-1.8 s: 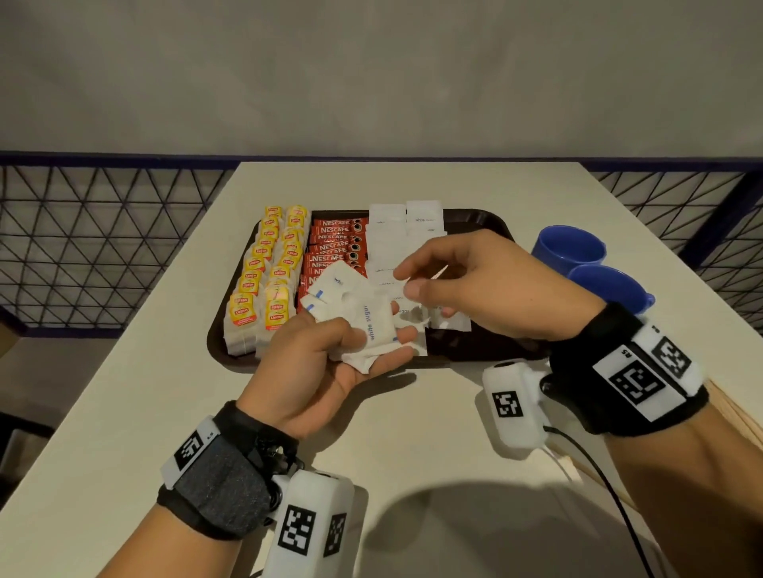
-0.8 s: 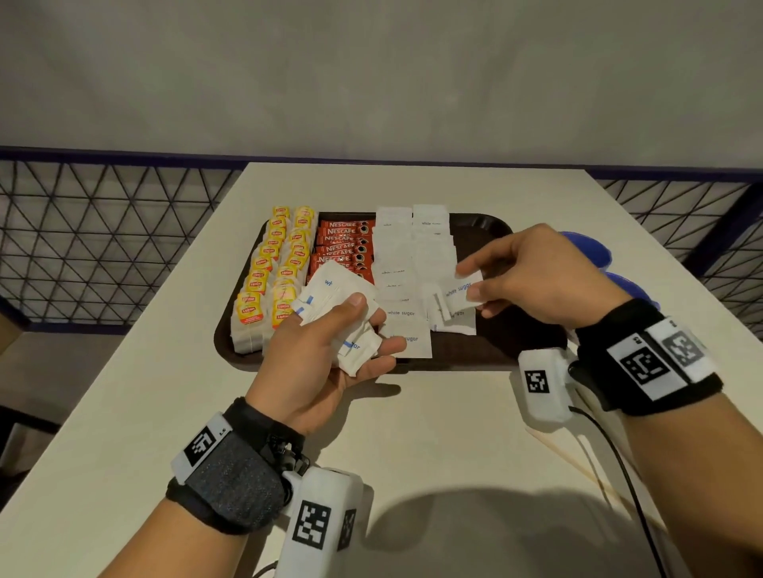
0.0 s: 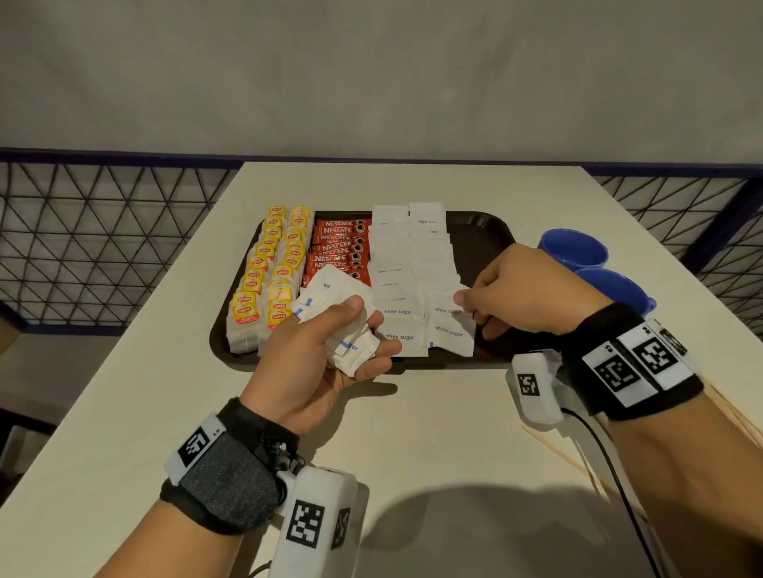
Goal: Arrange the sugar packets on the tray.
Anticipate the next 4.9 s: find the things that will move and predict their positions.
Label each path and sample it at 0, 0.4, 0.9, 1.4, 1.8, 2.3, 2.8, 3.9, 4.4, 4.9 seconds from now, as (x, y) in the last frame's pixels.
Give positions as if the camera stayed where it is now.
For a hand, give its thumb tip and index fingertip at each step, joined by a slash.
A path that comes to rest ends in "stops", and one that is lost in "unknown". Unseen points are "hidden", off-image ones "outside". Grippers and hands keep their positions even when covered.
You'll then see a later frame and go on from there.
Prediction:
bunch of white sugar packets: (337, 315) (338, 317) (340, 317) (357, 321) (379, 338) (361, 314) (353, 327) (345, 327) (349, 323) (362, 320)
white sugar packet: (451, 330) (434, 336) (432, 336) (453, 332) (453, 332) (453, 332) (453, 332) hidden hidden hidden
white sugar packet: hidden hidden hidden hidden hidden (399, 336) (416, 306) (453, 342) (436, 346) (441, 346)
left hand: (361, 299)/(369, 295) (362, 303)/(371, 298) (356, 310)/(371, 304) (361, 338)/(394, 311) (395, 345)/(414, 320) (375, 304)/(390, 281) (380, 320)/(386, 292) (369, 312)/(378, 307) (357, 336)/(376, 303) (350, 279)/(386, 282)
right hand: (457, 291)/(473, 312) (425, 330)/(427, 338) (424, 327)/(420, 333) (420, 295)/(414, 295) (392, 307)/(377, 277) (400, 326)/(386, 285) (423, 299)/(410, 275) (439, 322)/(431, 329) (433, 325)/(425, 339) (358, 353)/(395, 335)

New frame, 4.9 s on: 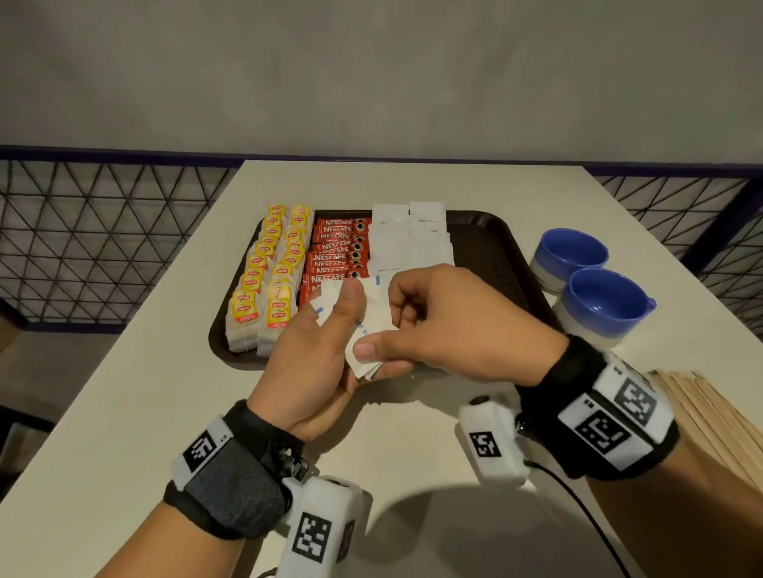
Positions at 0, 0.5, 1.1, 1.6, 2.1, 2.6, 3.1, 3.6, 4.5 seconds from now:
bunch of white sugar packets: (361, 319) (351, 301) (307, 301) (304, 298) (292, 290) (293, 293) (290, 295) (320, 301) (328, 319)
white sugar packet: (440, 345) (446, 344) (446, 344) (446, 344) (446, 344) (446, 344) (446, 344) (440, 330) (446, 312)
white sugar packet: hidden (386, 301) (392, 335) (380, 336) (374, 333) (376, 323) (380, 328) (394, 327) (394, 327)
left hand: (349, 278)/(385, 281) (374, 319)/(369, 270) (330, 311)/(343, 290) (325, 307)/(337, 286) (314, 297)/(324, 278) (317, 299)/(320, 280) (312, 303)/(316, 277) (336, 320)/(352, 290) (336, 334)/(344, 297)
right hand: (356, 352)/(394, 334) (407, 301)/(404, 286) (407, 316)/(397, 317) (391, 330)/(378, 333) (400, 347)/(379, 354) (384, 317)/(375, 312) (396, 329)/(383, 318) (446, 350)/(435, 353) (478, 318)/(484, 327)

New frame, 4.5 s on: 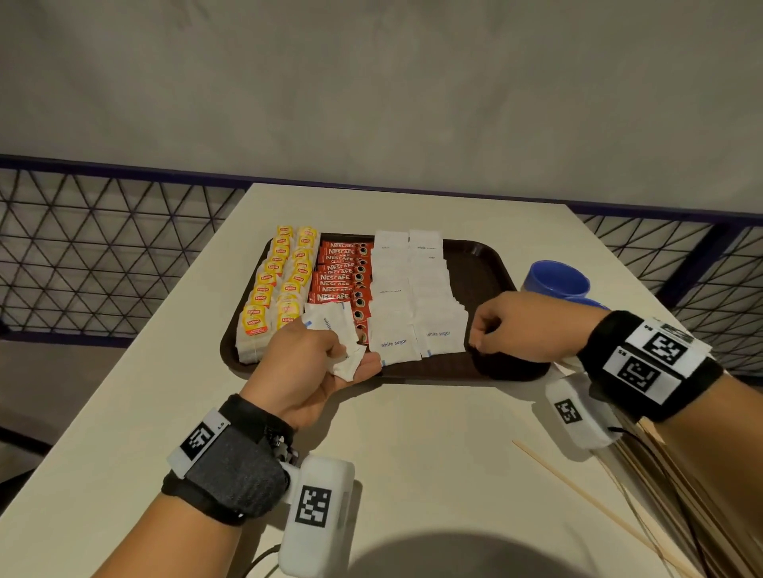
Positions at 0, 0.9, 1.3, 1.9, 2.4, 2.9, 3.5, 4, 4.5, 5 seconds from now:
bunch of white sugar packets: (336, 335) (352, 332) (344, 338) (339, 325) (375, 351) (354, 330) (355, 332) (356, 332) (356, 333) (380, 353)
white sugar packet: (445, 333) (448, 342) (435, 345) (435, 344) (440, 343) (446, 342) hidden hidden hidden hidden
white sugar packet: hidden hidden hidden hidden (405, 329) (469, 313) (448, 347) (443, 351) (436, 348) (443, 352)
left hand: (344, 349)/(351, 315) (358, 347)/(371, 314) (349, 354)/(364, 324) (349, 342)/(356, 305) (406, 352)/(411, 325) (360, 310)/(372, 304) (362, 316)/(372, 309) (362, 317)/(371, 311) (362, 318)/(372, 312) (384, 357)/(406, 322)
right hand: (474, 339)/(479, 347) (456, 358)/(435, 343) (432, 372)/(428, 374) (420, 355)/(408, 350) (406, 332)/(407, 307) (462, 299)/(457, 294) (460, 342)/(459, 331) (451, 352)/(457, 345) (437, 362)/(436, 356) (400, 312)/(405, 302)

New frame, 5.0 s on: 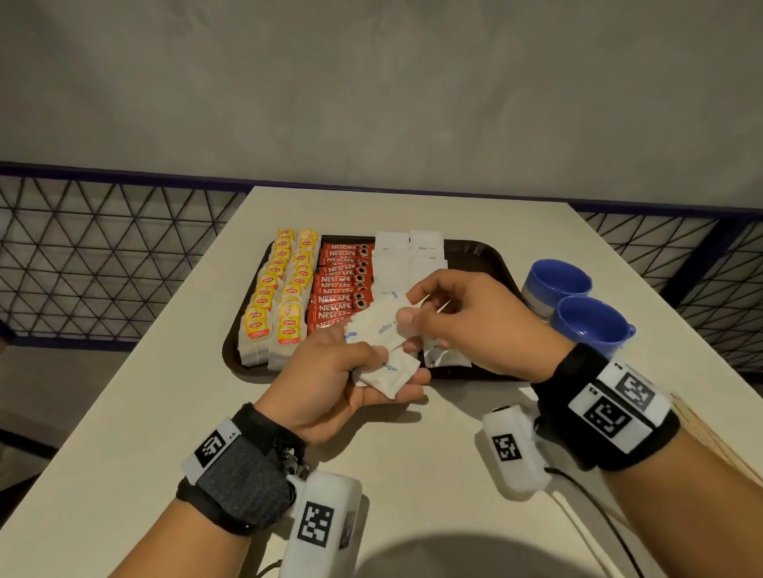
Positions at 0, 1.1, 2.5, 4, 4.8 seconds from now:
bunch of white sugar packets: (381, 354) (314, 318) (348, 318) (347, 328) (358, 329)
white sugar packet: (384, 322) (391, 310) hidden (404, 356) (404, 356)
white sugar packet: hidden hidden (366, 349) (446, 353) (449, 362)
left hand: (385, 358)/(407, 323) (340, 300)/(333, 290) (358, 315)/(372, 304) (348, 349)/(366, 311) (388, 329)/(396, 312)
right hand: (401, 313)/(406, 303) (409, 316)/(405, 295) (384, 340)/(396, 340) (452, 347)/(443, 353) (424, 313)/(425, 301)

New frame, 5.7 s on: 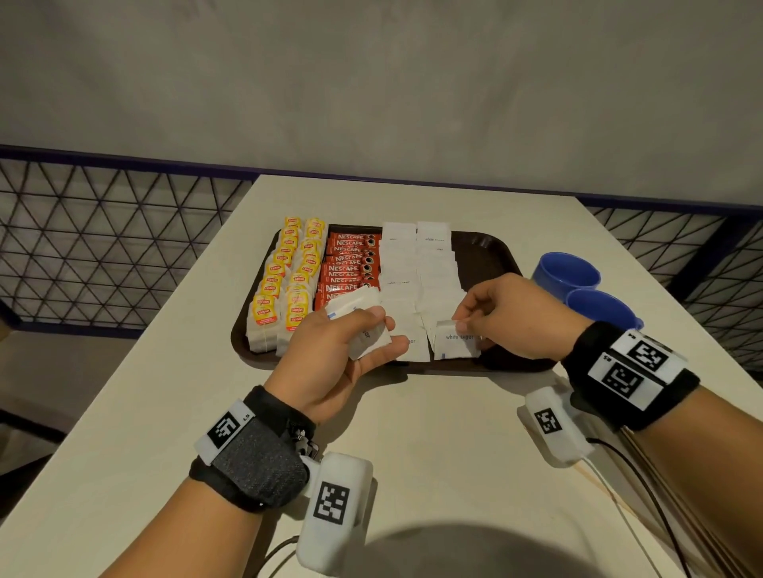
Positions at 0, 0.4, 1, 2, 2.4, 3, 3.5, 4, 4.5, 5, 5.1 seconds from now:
bunch of white sugar packets: (356, 315) (356, 315) (365, 316) (390, 330) (372, 309) (351, 303) (337, 292) (343, 299) hidden hidden hidden
white sugar packet: hidden hidden hidden hidden hidden (403, 304) (401, 340) stops
white sugar packet: hidden hidden hidden hidden hidden hidden (352, 288) (378, 293) (454, 313) (456, 343) (456, 344)
white sugar packet: hidden hidden hidden hidden hidden hidden hidden hidden (348, 307) (390, 304) (400, 310)
left hand: (381, 311)/(381, 299) (380, 310)/(381, 298) (365, 338)/(387, 300) (378, 296)/(412, 296) (362, 306)/(379, 292) (377, 308)/(375, 281) (345, 302)/(342, 280) (360, 303)/(357, 280) (353, 316)/(361, 290) (379, 320)/(370, 309) (383, 323)/(380, 311)
right hand: (456, 322)/(456, 323) (451, 333)/(450, 320) (465, 309)/(455, 307) (387, 348)/(385, 301) (399, 308)/(399, 285) (410, 313)/(416, 296) (407, 326)/(401, 323) (413, 304)/(398, 291) (462, 303)/(458, 295) (449, 340)/(450, 319) (446, 313)/(443, 304)

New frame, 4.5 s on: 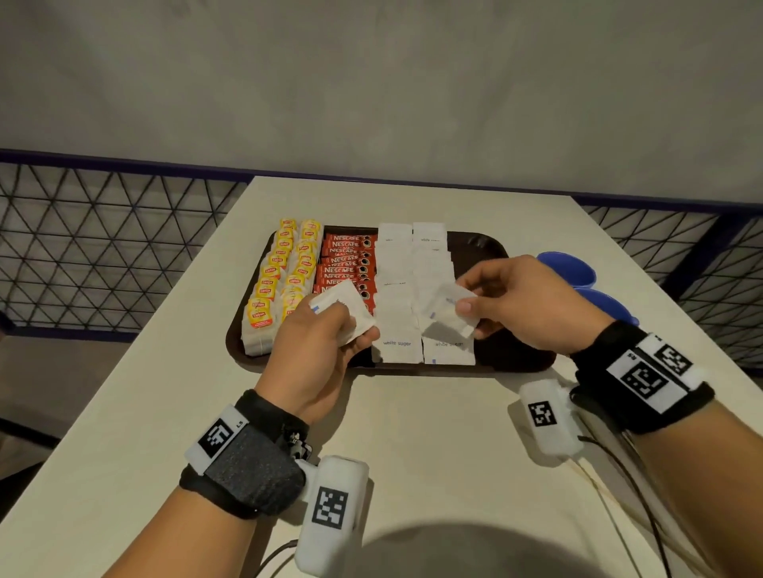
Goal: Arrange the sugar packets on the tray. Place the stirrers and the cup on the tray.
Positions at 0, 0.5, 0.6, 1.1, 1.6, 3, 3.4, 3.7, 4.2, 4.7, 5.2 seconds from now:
white sugar packet: (451, 313) (453, 344) stops
white sugar packet: (343, 309) (386, 306) (396, 311) (409, 298) (397, 340) stops
bunch of wooden stirrers: (656, 477) (656, 477) (656, 477) (656, 477) (656, 477) (656, 477) (656, 477) (656, 477) (648, 471) (598, 447) (586, 465)
left hand: (349, 318)/(357, 291) (375, 322)/(365, 311) (379, 325)/(376, 313) (406, 351)/(382, 333) (366, 313)/(371, 308) (355, 347)/(357, 346) (391, 355)/(396, 337) (508, 358)/(494, 324) (625, 509)/(592, 499) (646, 498)/(673, 485) (635, 488)/(645, 465)
right hand: (458, 304)/(454, 296) (445, 341)/(447, 320) (442, 314)/(439, 305) (416, 301)/(434, 289) (404, 336)/(391, 318) (477, 315)/(467, 313) (566, 312)/(545, 300) (723, 406)/(711, 380) (737, 517)/(754, 484) (664, 507)/(677, 435) (684, 520)/(680, 492)

